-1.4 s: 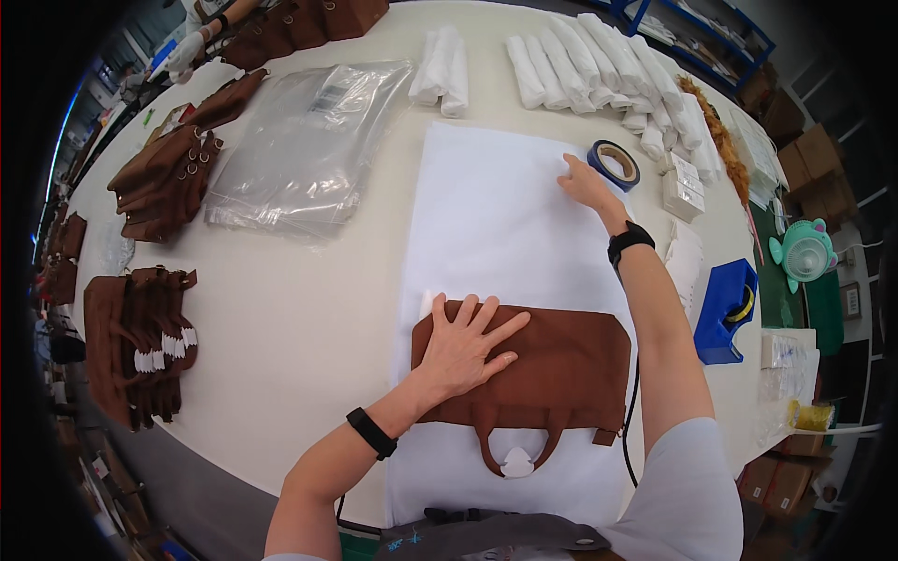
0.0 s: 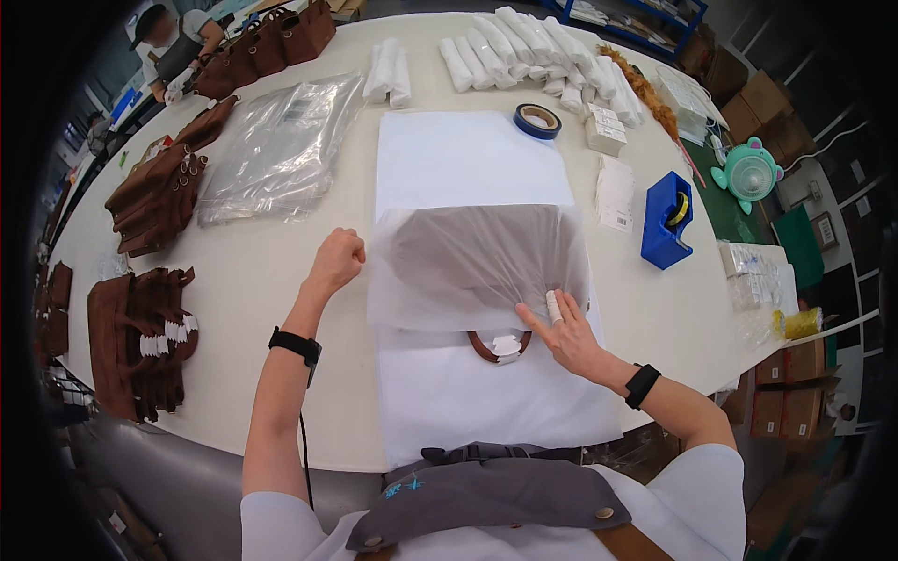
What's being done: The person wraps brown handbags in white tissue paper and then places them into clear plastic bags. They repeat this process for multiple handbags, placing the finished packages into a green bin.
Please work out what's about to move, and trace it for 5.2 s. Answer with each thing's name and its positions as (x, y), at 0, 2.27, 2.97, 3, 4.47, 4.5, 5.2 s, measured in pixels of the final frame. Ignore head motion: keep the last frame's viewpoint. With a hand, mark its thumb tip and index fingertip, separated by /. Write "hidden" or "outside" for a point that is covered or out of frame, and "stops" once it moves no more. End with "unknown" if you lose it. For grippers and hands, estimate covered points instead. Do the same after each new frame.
white tissue paper sheet: (480, 264) (485, 290) (491, 287) stops
left hand: (360, 246)/(366, 241) (396, 348)/(401, 346) (488, 335)/(490, 293) (487, 334)/(489, 292) (491, 337)/(489, 294) stops
right hand: (554, 331)/(528, 301) (503, 268)/(511, 268) (581, 343)/(587, 330) (582, 343)/(589, 332) (581, 237)/(573, 245) (566, 243)/(558, 250) (502, 266)/(507, 247)

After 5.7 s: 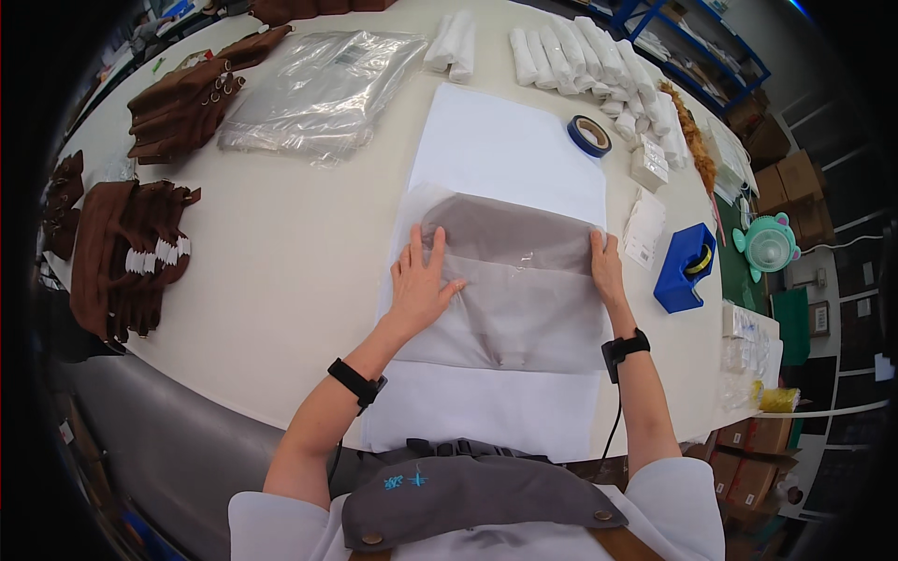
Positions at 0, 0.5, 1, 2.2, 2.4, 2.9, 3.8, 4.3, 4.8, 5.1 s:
brown handbag: (508, 264) (495, 320) (507, 345) (502, 331) stops
white tissue paper sheet: (505, 280) (491, 338) (502, 362) (496, 352) stops
clear plastic bag: (320, 94) (320, 94) (327, 85) (335, 122) (354, 119) (507, 158) (538, 182) (517, 215) (524, 239) (524, 264)
left hand: (460, 281)/(441, 233) (392, 299)/(385, 268) (333, 146)/(328, 141) (401, 143)/(400, 148) (422, 164)/(417, 161) (402, 186)/(398, 186) (453, 178)/(437, 217) (413, 282)/(396, 281) (420, 289)/(398, 288) (399, 344)/(397, 301)
right hand: (593, 231)/(602, 232) (611, 303)/(607, 308) (617, 315)/(614, 324) (471, 158)/(476, 159) (429, 177)/(431, 177) (611, 198)/(605, 210) (619, 221)/(613, 251) (594, 301)/(599, 323) (605, 337)/(600, 355) (597, 369)/(600, 375)

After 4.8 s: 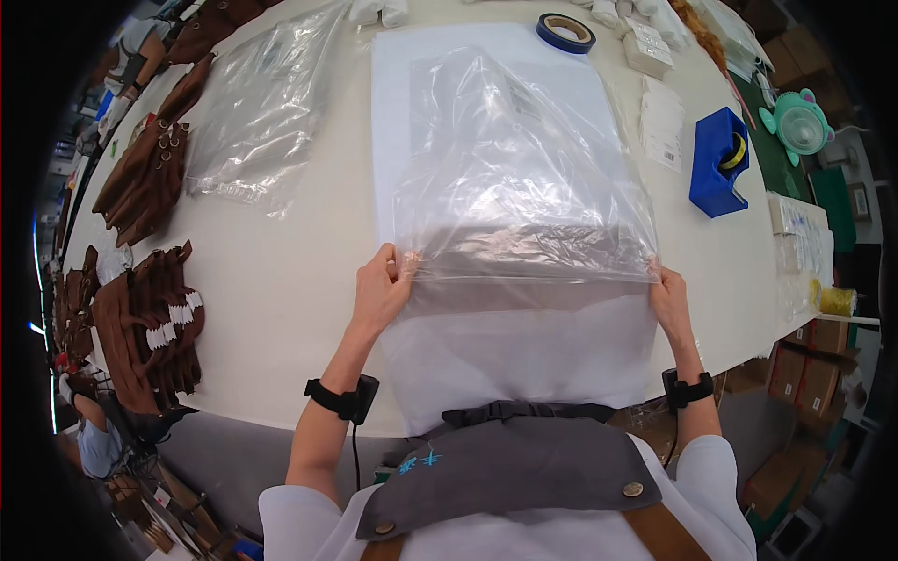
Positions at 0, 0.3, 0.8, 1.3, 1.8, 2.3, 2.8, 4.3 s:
brown handbag: (522, 292) (522, 292) (522, 292) (521, 293) (506, 161) stops
white tissue paper sheet: (522, 314) (522, 314) (522, 314) (521, 309) (507, 179) stops
clear plastic bag: (516, 175) (522, 206) (530, 252) (516, 299) (523, 230) (518, 206) (509, 215) (506, 201)
white barcode label: (662, 147) (662, 147) (662, 147) (662, 147) (662, 147) (671, 156) (549, 169) (548, 137)
left hand: (420, 262)/(399, 266) (414, 328)/(400, 282) (401, 342)/(398, 319) (422, 374)/(428, 349) (439, 322)/(440, 284) (522, 333)/(527, 302) (543, 294)/(540, 289) (385, 336)/(369, 304)
right hand: (644, 262)/(642, 282) (641, 303)/(646, 307) (648, 331)/(641, 340) (629, 321)/(609, 350) (675, 232)/(677, 218) (670, 179)/(670, 160) (548, 222)/(558, 180) (691, 326)/(688, 325)

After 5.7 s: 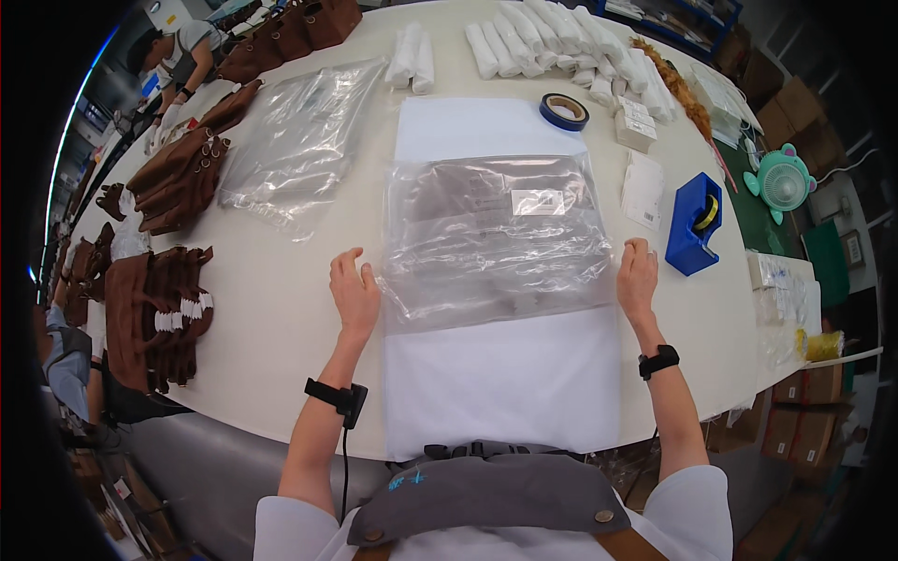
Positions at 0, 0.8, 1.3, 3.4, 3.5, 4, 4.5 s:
brown handbag: (498, 224) (485, 213) (323, 508) hidden hidden hidden hidden
white tissue paper sheet: (498, 241) (485, 227) (322, 512) hidden hidden hidden hidden
clear plastic bag: (498, 241) (486, 227) (323, 506) outside outside hidden hidden
left hand: (379, 260)/(375, 251) (506, 272)/(529, 247) (320, 535)/(317, 538) (286, 485)/(281, 477) (254, 444)/(250, 435) (226, 303)/(209, 291) (221, 302)/(200, 289)
right hand: (621, 245)/(620, 239) (541, 290)/(531, 284) (477, 344)/(471, 342) (419, 436)/(423, 419) (420, 442)/(425, 426) (428, 418)/(433, 418) (432, 414)/(434, 418)

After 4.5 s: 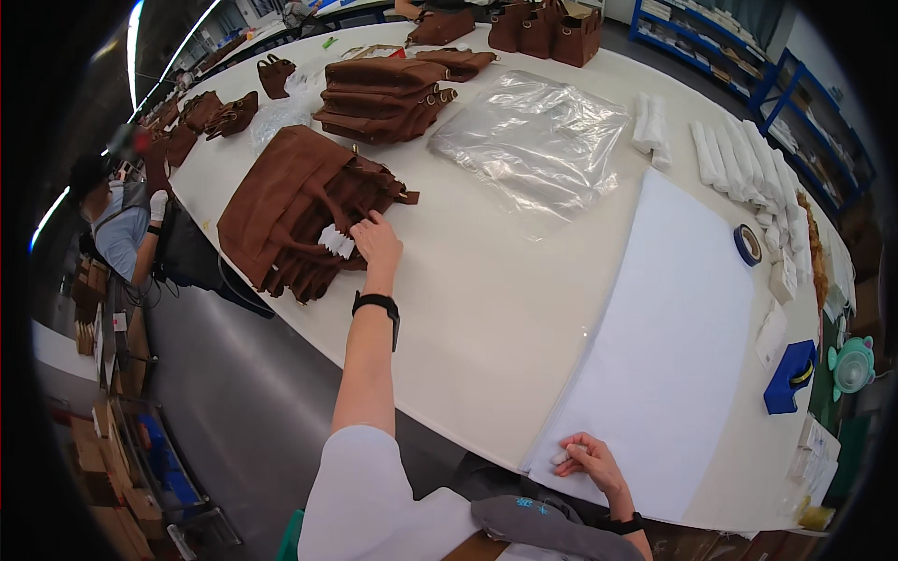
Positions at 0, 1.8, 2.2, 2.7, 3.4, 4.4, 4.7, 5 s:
brown handbag: (281, 196) (679, 360) (672, 357) (672, 357) (672, 357) (665, 369) (658, 376) (656, 379)
white paper-wrapped roll: hidden hidden hidden hidden hidden (769, 171) (749, 157) (734, 168)
stack of brown handbags: (306, 217) (421, 277) stops
left hand: (385, 237)/(369, 213) (584, 350)/(593, 333) (608, 313)/(604, 287) (553, 394)/(548, 398) (537, 404)/(528, 388) (636, 326)/(630, 318) (631, 337)/(623, 328) (630, 341)/(622, 331)
right hand: (571, 445)/(563, 448) (697, 428)/(696, 429) (728, 399)/(741, 386) (711, 459)/(708, 459) outside (748, 242)/(747, 235) (740, 182)/(741, 173) (729, 201)/(729, 193)

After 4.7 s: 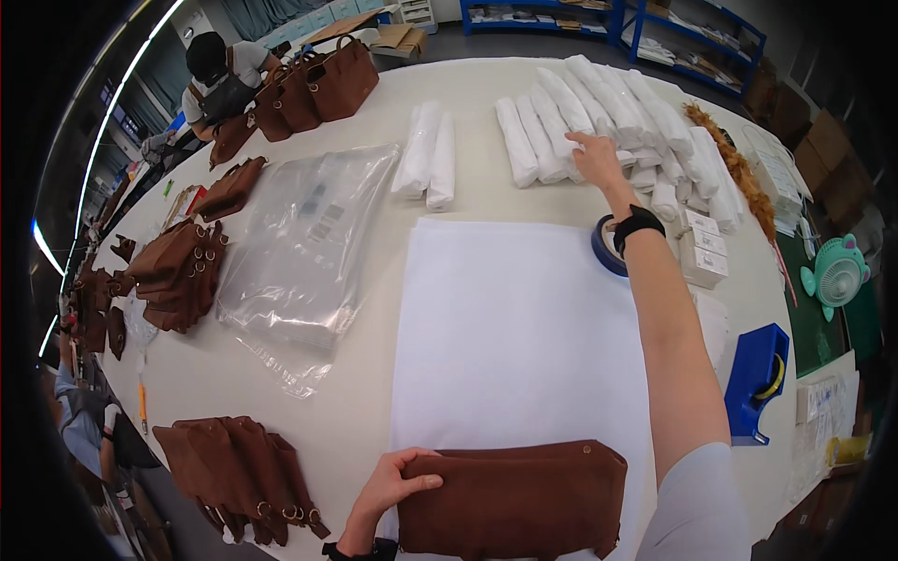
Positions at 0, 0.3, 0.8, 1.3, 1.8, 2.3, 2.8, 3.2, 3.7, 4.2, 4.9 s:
brown handbag: (511, 499) (513, 500) (507, 498) (508, 492) (508, 492) (509, 547) (520, 464) stops
white tissue paper sheet: (519, 379) (519, 379) (519, 379) (519, 379) (519, 379) (519, 379) (519, 379) (519, 379) (518, 375) (499, 351) (542, 435)
white paper-wrapped roll: (568, 108) (540, 144) (530, 405) (502, 425) (509, 513) (508, 530) hidden hidden hidden hidden hidden
left hand: (442, 479)/(440, 460) (444, 483)/(441, 464) (421, 446)/(417, 419) (441, 396)/(457, 358) (431, 493)/(456, 465) (459, 506)/(453, 490) (485, 427)/(488, 393) (515, 468)/(517, 419) unknown
right hand: (577, 148)/(574, 134) (562, 189)/(562, 175) (622, 381)/(627, 362) (592, 361)/(614, 324) (604, 476)/(591, 460) (583, 497)/(602, 488) (574, 395)/(602, 399) (569, 350)/(576, 315) (573, 263)/(568, 241) (577, 489)/(568, 487) (590, 513)/(571, 491)

